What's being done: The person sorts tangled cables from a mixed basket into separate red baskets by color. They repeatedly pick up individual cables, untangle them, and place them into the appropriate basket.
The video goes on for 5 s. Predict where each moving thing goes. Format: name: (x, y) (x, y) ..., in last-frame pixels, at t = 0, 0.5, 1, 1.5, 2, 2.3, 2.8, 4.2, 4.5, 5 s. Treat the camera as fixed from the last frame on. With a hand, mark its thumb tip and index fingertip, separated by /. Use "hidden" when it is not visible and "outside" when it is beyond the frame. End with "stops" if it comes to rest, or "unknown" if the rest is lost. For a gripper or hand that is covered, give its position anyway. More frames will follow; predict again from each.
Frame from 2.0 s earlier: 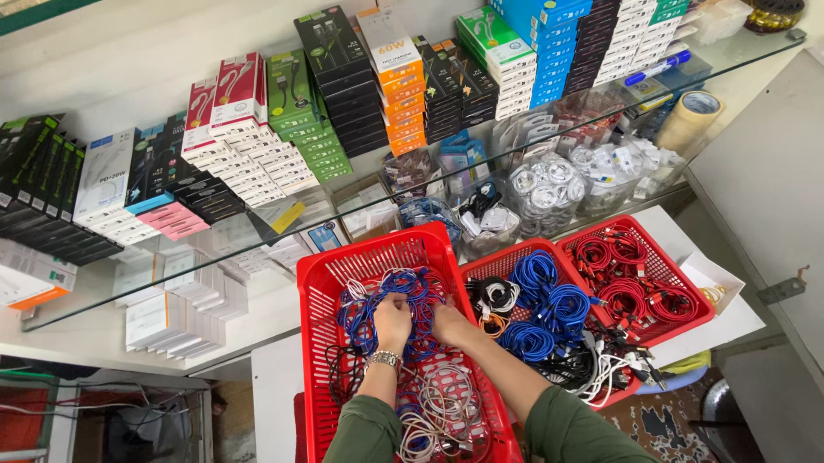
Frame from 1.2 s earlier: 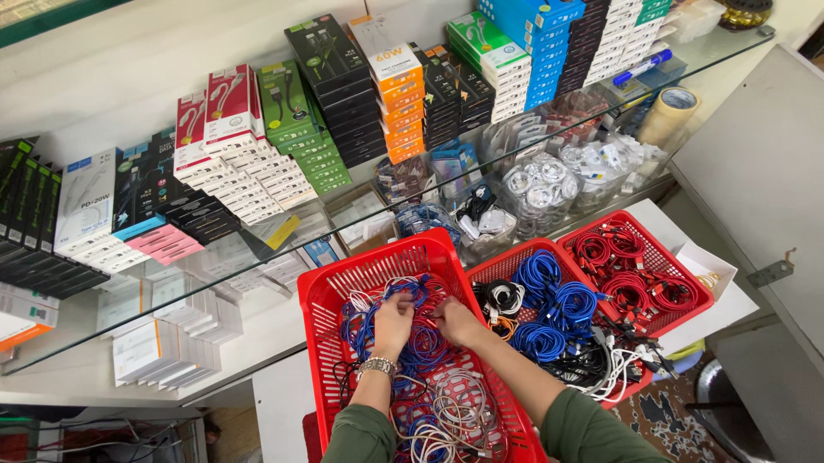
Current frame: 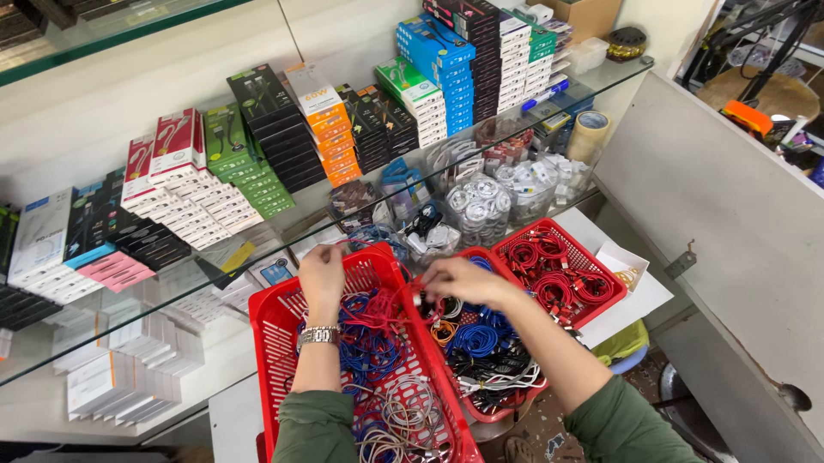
red charging cable: (384, 306) (437, 238) (484, 230) (457, 225) (458, 236) (452, 237) (447, 246) (453, 243) (467, 242) (471, 240)
left hand: (332, 248)/(335, 250) (408, 315)/(395, 283) (369, 285)/(368, 281) (419, 246)/(433, 250) (359, 244)/(380, 237) (366, 238)/(371, 238) (443, 245)/(435, 243) (411, 239)/(419, 240) (442, 247)/(441, 246) (452, 252)/(451, 251)
right hand: (429, 290)/(421, 285) (460, 219)/(460, 221) (533, 202)/(526, 203) (489, 223)/(488, 234) (530, 219)/(525, 224) (541, 213)/(533, 219) (462, 256)/(451, 248) (484, 243)/(484, 253) (487, 240)/(481, 223) (498, 216)/(496, 208)

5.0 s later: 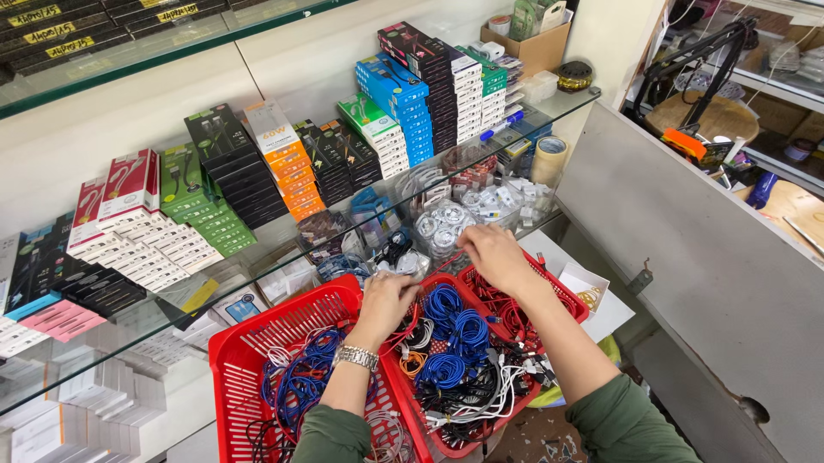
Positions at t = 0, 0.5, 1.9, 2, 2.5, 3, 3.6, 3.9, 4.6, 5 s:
red charging cable: (435, 273) (425, 249) (356, 301) (371, 305) (349, 275) (397, 293) (404, 286) (381, 268) (426, 286) (381, 305)
left hand: (417, 286)/(416, 284) (401, 286)/(395, 296) (356, 269)/(365, 273) (362, 292)/(366, 302) (355, 263)/(360, 262) (379, 277)/(389, 291) (384, 286)/(374, 291) (347, 264)/(349, 273) (346, 327)/(342, 344) (356, 290)/(361, 303)
right hand: (459, 249)/(457, 241) (464, 221)/(465, 222) (374, 347)/(366, 354) (395, 306)/(389, 309) (393, 324)/(383, 337) (413, 287)/(406, 302) (439, 316)/(433, 313) (426, 330)/(418, 303) (541, 231)/(536, 242) (413, 308)/(405, 316)

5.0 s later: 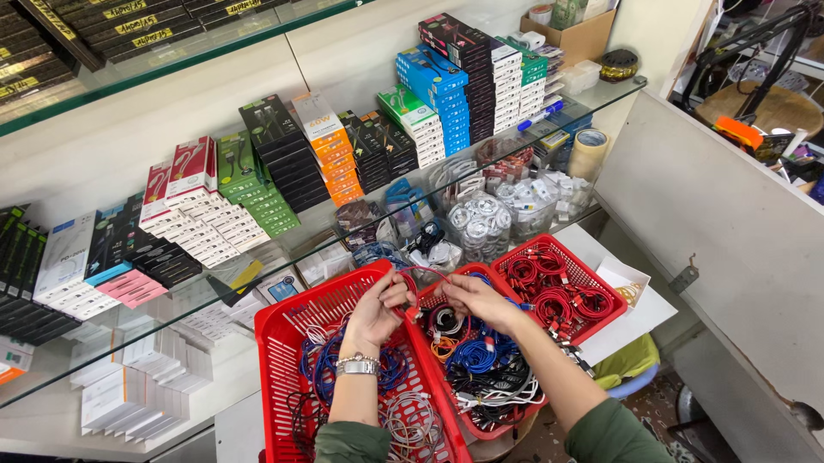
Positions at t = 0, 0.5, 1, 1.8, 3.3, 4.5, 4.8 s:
red charging cable: (412, 283) (381, 269) (410, 274) (405, 272) (458, 285) (525, 272) (522, 268)
left hand: (390, 267)/(393, 279) (394, 270)/(386, 268) (393, 257)/(395, 280) (388, 258)/(392, 279) (449, 268)/(445, 263) (519, 287)/(519, 272) (513, 282)/(515, 269)
right hand: (443, 288)/(434, 296) (416, 301)/(411, 301) (437, 263)/(435, 263) (443, 261)/(434, 260) (460, 270)/(461, 271) (529, 265)/(533, 257) (523, 258)/(528, 247)

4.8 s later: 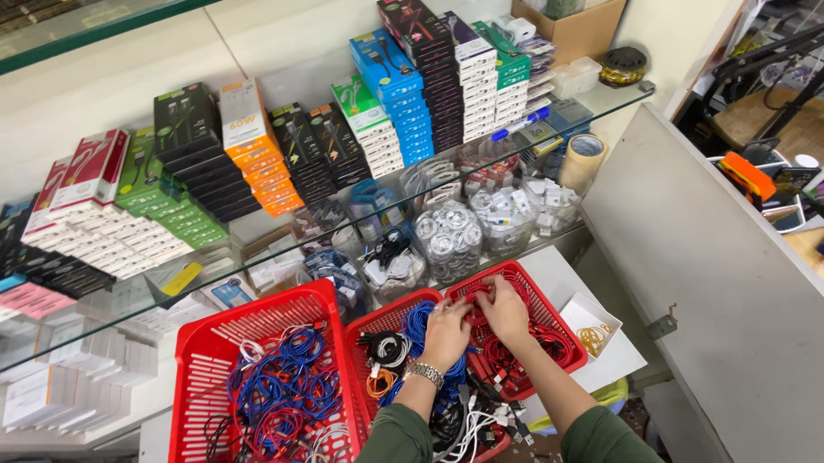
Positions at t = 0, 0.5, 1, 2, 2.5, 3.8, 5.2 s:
red charging cable: (279, 431) (279, 431) (280, 427) (241, 351) (292, 300) (294, 354) (316, 334)
left hand: (464, 322)/(470, 307) (332, 339)/(339, 332) (230, 403)/(239, 392) (230, 381)/(211, 362) (249, 387)/(257, 381) (219, 378)/(228, 375) (290, 337)/(295, 330)
right hand: (479, 295)/(487, 282) (357, 323)/(355, 317) (286, 428)/(298, 416) (252, 317)/(249, 324) (323, 250)/(324, 245) (368, 326)/(376, 346) (346, 342)/(349, 343)

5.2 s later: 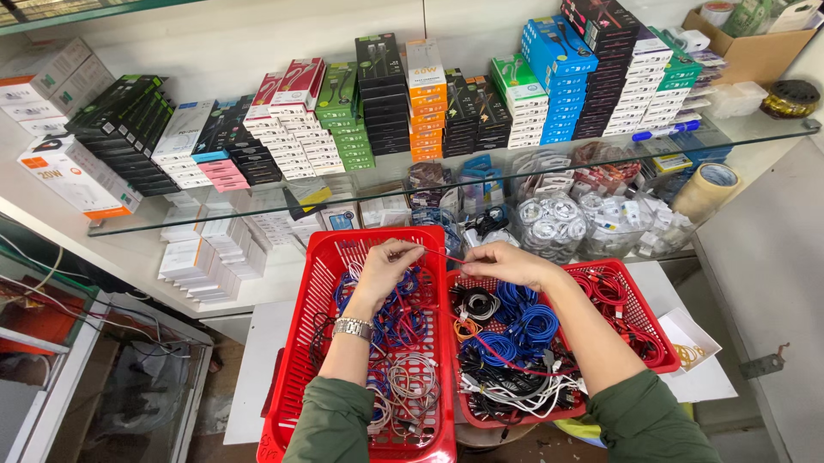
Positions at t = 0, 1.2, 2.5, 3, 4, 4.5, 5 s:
red charging cable: (442, 257) (447, 254) (442, 235) (403, 242) (394, 254) (428, 252) (412, 276)
left hand: (420, 253)/(422, 251) (395, 249)/(394, 242) (411, 286)/(405, 280) (364, 207)/(378, 205) (387, 226)/(391, 228) (380, 266)/(365, 261) (382, 254)/(376, 282)
right hand: (465, 271)/(463, 275) (525, 266)/(524, 221) (485, 210)/(476, 213) (429, 281)/(426, 287) (424, 304)/(415, 310) (499, 252)/(500, 246) (493, 235)/(498, 230)

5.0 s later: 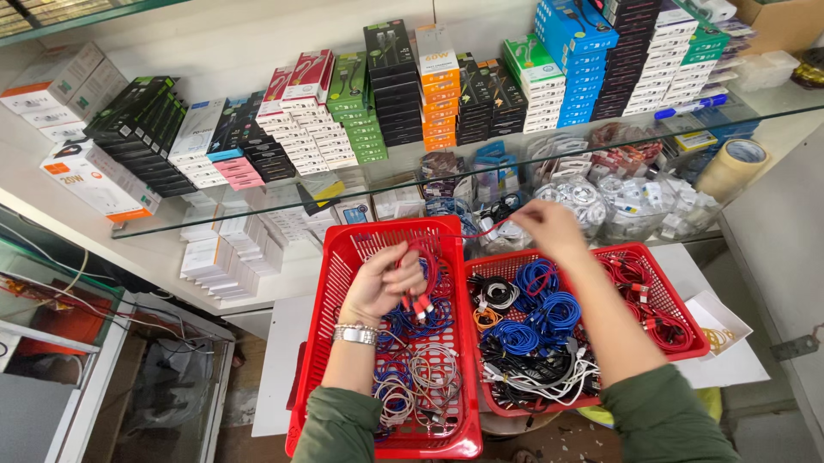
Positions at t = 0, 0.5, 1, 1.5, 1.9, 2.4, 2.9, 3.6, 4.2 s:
red charging cable: (431, 260) (389, 256) (396, 221) (407, 281) (396, 268) (428, 275) (439, 276) (504, 272) (561, 269)
left hand: (401, 238)/(397, 265) (377, 235)/(372, 241) (375, 211)/(388, 218) (397, 260)/(390, 287) (400, 240)/(405, 254) (407, 230)/(421, 237) (435, 244)/(442, 271) (494, 260)/(501, 256) (561, 266)/(560, 260)
right hand: (511, 217)/(515, 212) (450, 268)/(448, 275) (428, 276)/(427, 281) (462, 230)/(457, 227) (416, 296)/(409, 290) (432, 292)/(424, 297) (448, 277)/(448, 259) (521, 262)/(506, 248) (571, 273)/(571, 253)

